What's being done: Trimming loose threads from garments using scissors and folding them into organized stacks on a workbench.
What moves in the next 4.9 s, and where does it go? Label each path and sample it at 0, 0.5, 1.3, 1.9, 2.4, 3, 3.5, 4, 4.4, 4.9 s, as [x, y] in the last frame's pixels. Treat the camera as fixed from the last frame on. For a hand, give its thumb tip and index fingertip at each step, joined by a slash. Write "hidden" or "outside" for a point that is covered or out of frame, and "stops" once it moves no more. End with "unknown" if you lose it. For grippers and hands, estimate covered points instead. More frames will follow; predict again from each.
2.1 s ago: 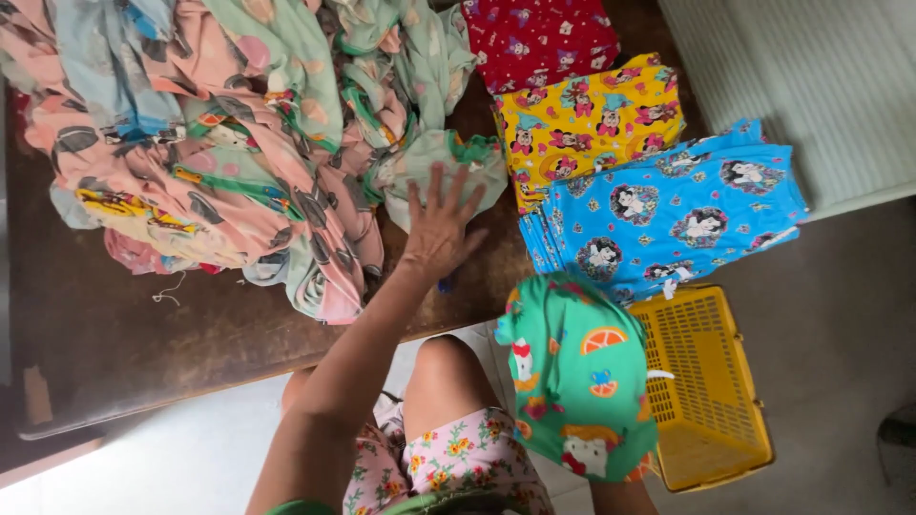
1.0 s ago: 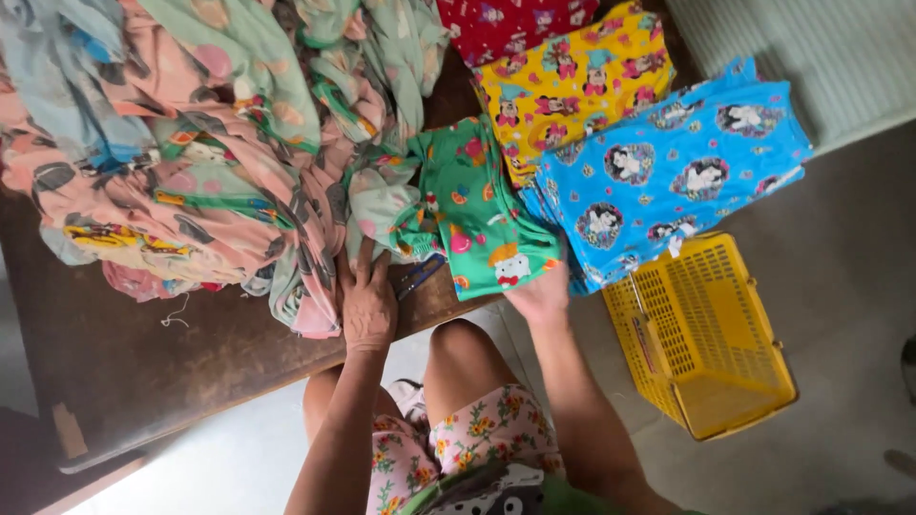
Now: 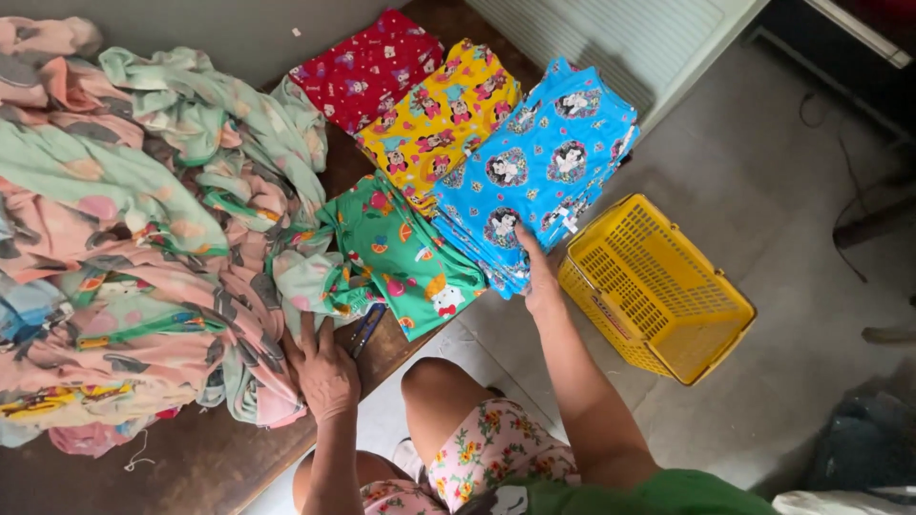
stack of blue printed garments: [537, 175] [539, 173] [570, 166] [590, 126] [589, 109] [588, 97] [591, 83] [577, 71] [583, 78] [583, 78]
left hand: [329, 341]/[330, 315] [330, 344]/[330, 319] [327, 343]/[329, 317] [326, 339]/[327, 314] [327, 332]/[328, 306] [332, 330]/[331, 305] [336, 320]/[337, 297] [335, 329]/[331, 304] [328, 339]/[325, 313] [319, 344]/[317, 320]
right hand: [512, 215]/[547, 227] [522, 231]/[517, 247] [601, 267]/[563, 253] [627, 172]/[622, 174] [640, 138]/[632, 137] [550, 145]/[598, 93] [538, 137]/[564, 71] [578, 109]/[604, 78] [459, 158]/[479, 169] [457, 154]/[465, 145]

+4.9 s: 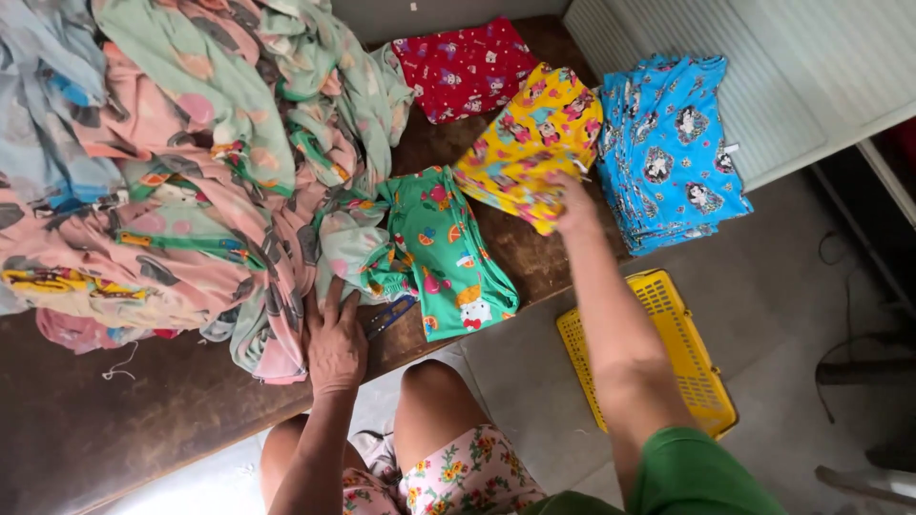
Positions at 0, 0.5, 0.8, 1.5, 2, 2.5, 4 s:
folded green Hello Kitty garment: [449, 253] [449, 253] [449, 253] [447, 245] [473, 230] [482, 240] [482, 240]
stack of yellow Minnie Mouse garments: [532, 146] [572, 208] [561, 203] [568, 192] stops
inside-out pale green garment: [358, 250] [358, 250] [358, 250] [358, 250] [358, 250] [364, 264] [375, 509]
dark blue thread snips: [388, 316] [388, 316] [388, 316] [388, 316] [388, 316] [377, 329] [415, 481]
left hand: [353, 317]/[359, 293] [351, 315]/[357, 292] [352, 313]/[359, 288] [357, 308]/[364, 284] [349, 319]/[355, 298] [347, 332]/[350, 314] outside
right hand: [544, 179]/[551, 173] [613, 239]/[616, 219] [605, 212]/[617, 193] [449, 233]/[457, 205] [459, 248]/[464, 217] [382, 350]/[372, 339] outside

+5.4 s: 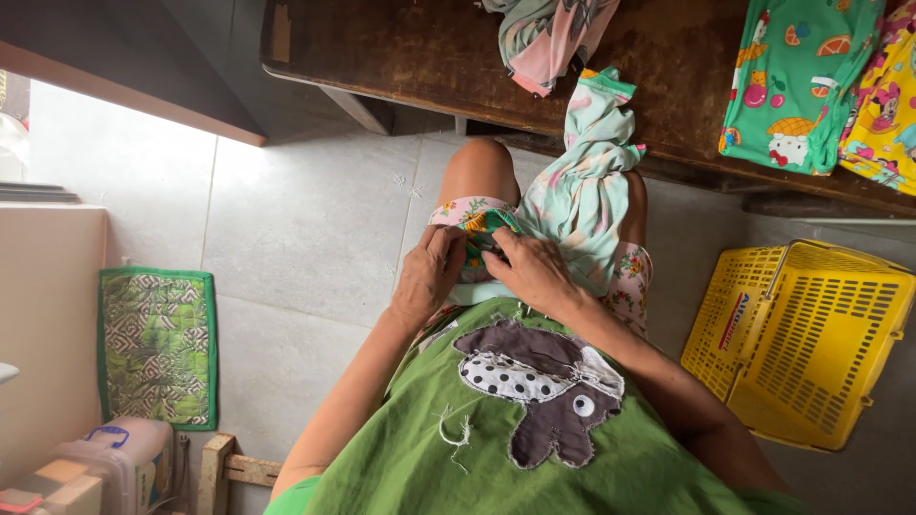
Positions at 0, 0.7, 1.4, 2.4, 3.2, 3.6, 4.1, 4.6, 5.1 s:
inside-out pale green garment: [558, 215] [561, 212] [548, 217] [541, 224] [531, 227] [551, 219] [509, 226] [483, 236] [484, 235]
dark blue thread snips: [487, 249] [520, 219] [519, 256] [499, 263] [589, 181] [637, 126] [496, 271] [523, 246] [537, 239]
left hand: [462, 243]/[465, 236] [435, 239]/[442, 235] [406, 242]/[413, 247] [437, 280]/[423, 265] [399, 229]/[399, 207] [446, 222]/[459, 207] [408, 219]/[418, 216] [401, 229]/[409, 231] [406, 219]/[412, 222]
right hand: [481, 254]/[495, 241] [491, 224]/[503, 211] [511, 260]/[510, 247] [474, 285]/[476, 259] [556, 187]/[565, 178] [611, 129]/[641, 115] [486, 268]/[476, 253] [477, 263]/[479, 239] [487, 258]/[489, 245]

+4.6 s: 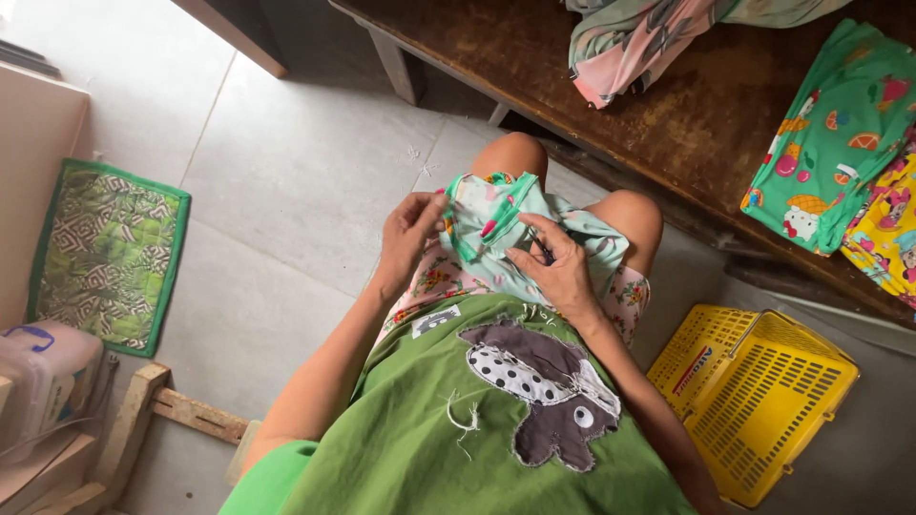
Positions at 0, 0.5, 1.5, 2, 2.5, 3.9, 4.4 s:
inside-out pale green garment: [508, 229] [510, 228] [512, 229] [524, 227] stops
dark blue thread snips: [541, 249] [557, 245] [547, 263] [574, 257] [562, 270] [558, 254] [554, 252]
left hand: [441, 197]/[444, 203] [451, 188]/[454, 194] [485, 234]/[488, 229] [512, 250]/[496, 200] [516, 254]/[492, 198] [507, 229]/[519, 230] [513, 238]/[527, 236]
right hand: [506, 252]/[513, 229] [519, 249]/[525, 237] [505, 273]/[516, 264] [529, 259]/[537, 248] [516, 278]/[538, 257] [539, 256]/[539, 252] [539, 247]/[541, 256]

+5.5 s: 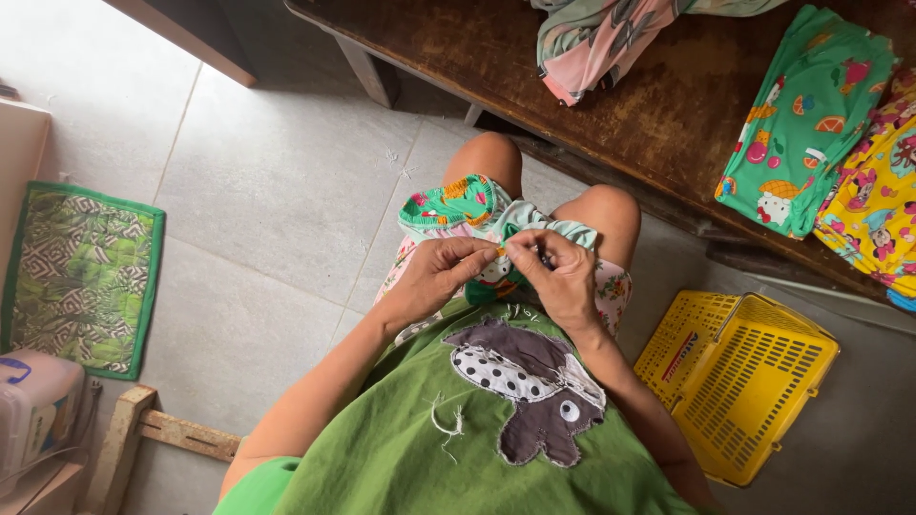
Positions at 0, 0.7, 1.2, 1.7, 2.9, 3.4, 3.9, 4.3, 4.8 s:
inside-out pale green garment: [498, 226] [501, 238] [506, 235] [521, 226] [488, 219] [504, 240] [488, 224] stops
dark blue thread snips: [541, 256] [601, 217] [589, 262] [588, 245] [561, 266] [642, 225] [571, 264] [538, 281] [565, 237]
left hand: [492, 252]/[507, 249] [434, 204]/[445, 194] [449, 216]/[456, 200] [529, 268]/[541, 238] [514, 252]/[526, 228] [481, 241]/[486, 235] [502, 257]/[514, 248] [504, 261]/[515, 258] [495, 246]/[505, 242]
right hand: [499, 248]/[505, 237] [576, 215]/[576, 216] [556, 265]/[570, 251] [561, 251]/[560, 259] [520, 273]/[534, 257] [615, 227]/[625, 246] [533, 263]/[547, 243] [511, 267]/[512, 254] [556, 250]/[540, 241]

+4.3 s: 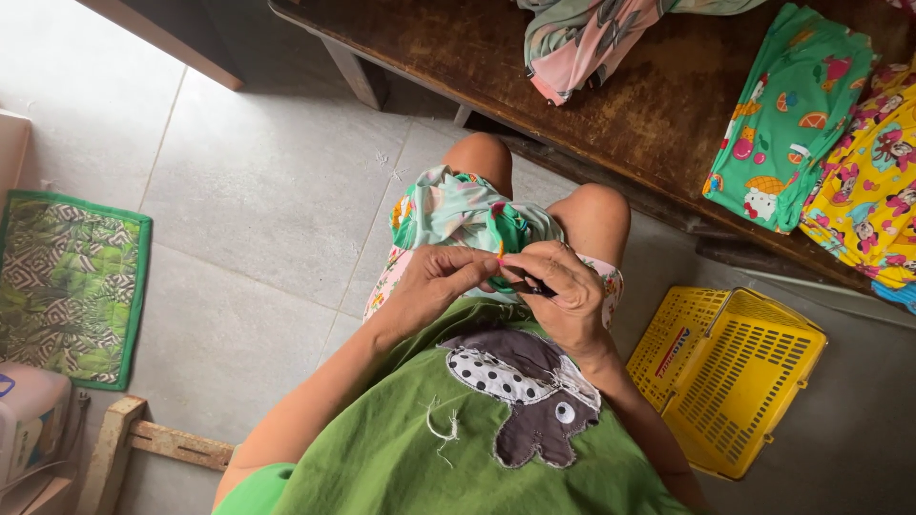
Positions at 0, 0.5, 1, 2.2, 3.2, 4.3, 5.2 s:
dark blue thread snips: [530, 283] [555, 238] [527, 259] [536, 271] hidden [544, 279] [576, 244]
left hand: [495, 264]/[507, 260] [486, 249]/[495, 245] [482, 243]/[490, 236] [494, 256]/[501, 248] [487, 249]/[494, 244] [491, 248]/[495, 242] [488, 267]/[496, 265]
right hand: [503, 270]/[503, 257] [547, 252]/[531, 242] [511, 264]/[515, 250] [500, 264]/[512, 255] [537, 251]/[527, 247] [496, 276]/[510, 260] [551, 244]/[548, 237]

